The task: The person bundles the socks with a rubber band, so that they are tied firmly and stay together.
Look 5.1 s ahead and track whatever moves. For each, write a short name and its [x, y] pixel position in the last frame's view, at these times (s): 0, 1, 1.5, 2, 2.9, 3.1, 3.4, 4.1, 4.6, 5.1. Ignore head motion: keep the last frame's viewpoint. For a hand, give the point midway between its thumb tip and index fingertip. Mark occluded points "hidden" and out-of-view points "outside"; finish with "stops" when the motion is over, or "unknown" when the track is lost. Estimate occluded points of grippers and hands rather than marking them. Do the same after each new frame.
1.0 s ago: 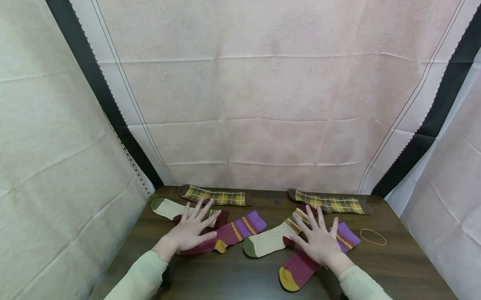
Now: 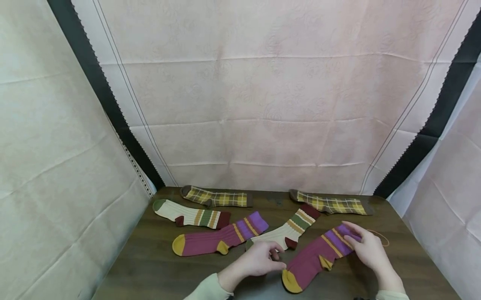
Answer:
magenta sock with purple cuff and yellow toe: [317, 255] [318, 254] [312, 257] [295, 265] [285, 269] [284, 269] [282, 270] [267, 270] stops
left hand: [283, 261] [283, 276] [269, 268] [249, 265] [238, 259] [239, 257] [235, 254] [216, 253] stops
right hand: [341, 229] [353, 235] unknown

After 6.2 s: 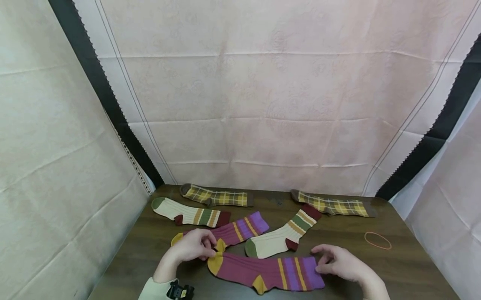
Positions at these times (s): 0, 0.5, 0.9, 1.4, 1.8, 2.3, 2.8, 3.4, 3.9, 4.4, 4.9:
left hand: [214, 249] [204, 236] [192, 225] [176, 226] [176, 234] [175, 239] [175, 241] [174, 238] [174, 238] [173, 235] [174, 230]
right hand: [313, 261] [307, 242] [292, 228] [276, 221] [264, 219] [257, 217] [258, 220] [258, 222] [259, 222] [258, 220] [259, 216]

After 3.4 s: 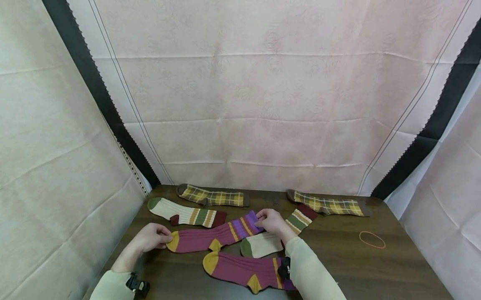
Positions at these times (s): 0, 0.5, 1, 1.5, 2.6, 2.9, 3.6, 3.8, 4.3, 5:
magenta sock with purple cuff and yellow toe: [216, 236] [216, 236] [214, 235] [214, 232] [241, 234] [250, 244] [263, 267] [264, 270] [263, 267] [261, 271]
left hand: [170, 238] [170, 238] [169, 235] [170, 230] [188, 221] [196, 226] [209, 245] [210, 250] stops
right hand: [254, 222] [254, 222] [254, 220] [255, 215] [290, 230] [298, 239] [311, 255] [310, 257] [309, 261] [306, 263]

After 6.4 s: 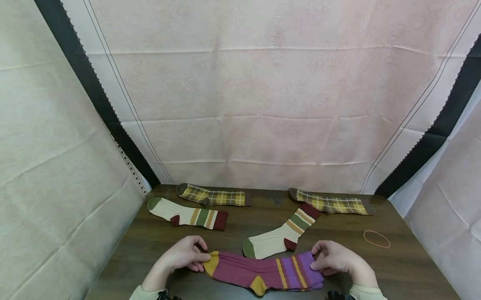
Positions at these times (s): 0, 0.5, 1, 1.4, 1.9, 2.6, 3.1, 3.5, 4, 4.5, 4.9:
left hand: [208, 254] [209, 258] [209, 244] [226, 234] [241, 235] [245, 240] [245, 243] [244, 245] [242, 241] stops
right hand: [311, 261] [311, 263] [310, 250] [310, 219] [310, 209] [309, 213] [310, 213] [311, 215] [314, 219] [312, 216] [314, 213]

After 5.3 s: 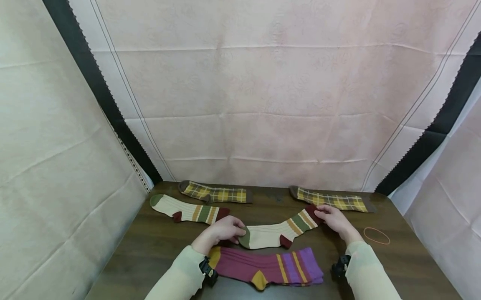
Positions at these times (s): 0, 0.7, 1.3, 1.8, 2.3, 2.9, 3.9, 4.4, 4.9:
magenta sock with purple cuff and yellow toe: [263, 268] [263, 268] [263, 268] [263, 268] [263, 268] [263, 268] [263, 268] [277, 276] [275, 270]
cream sock with green and orange stripes: [280, 232] [277, 230] [268, 231] [260, 253] [261, 259] [263, 264] [263, 263] [263, 261] [262, 253]
left hand: [244, 232] [239, 223] [224, 216] [214, 230] [213, 241] [213, 252] [212, 253] [213, 252] [213, 246]
right hand: [314, 210] [313, 213] [313, 221] [310, 244] [311, 252] [312, 260] [311, 257] [312, 258] [310, 253]

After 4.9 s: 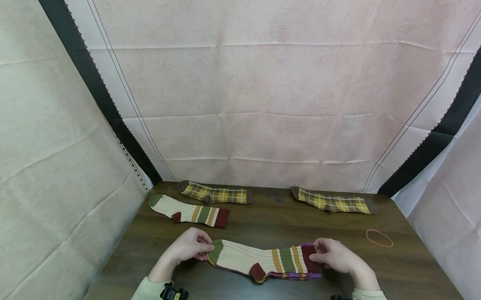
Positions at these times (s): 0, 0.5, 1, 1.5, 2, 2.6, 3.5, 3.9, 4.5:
left hand: [212, 248] [211, 247] [211, 247] [196, 234] [165, 208] [151, 201] stops
right hand: [311, 256] [310, 255] [310, 253] [292, 228] [248, 218] [228, 213] [223, 217] [224, 219] [225, 220]

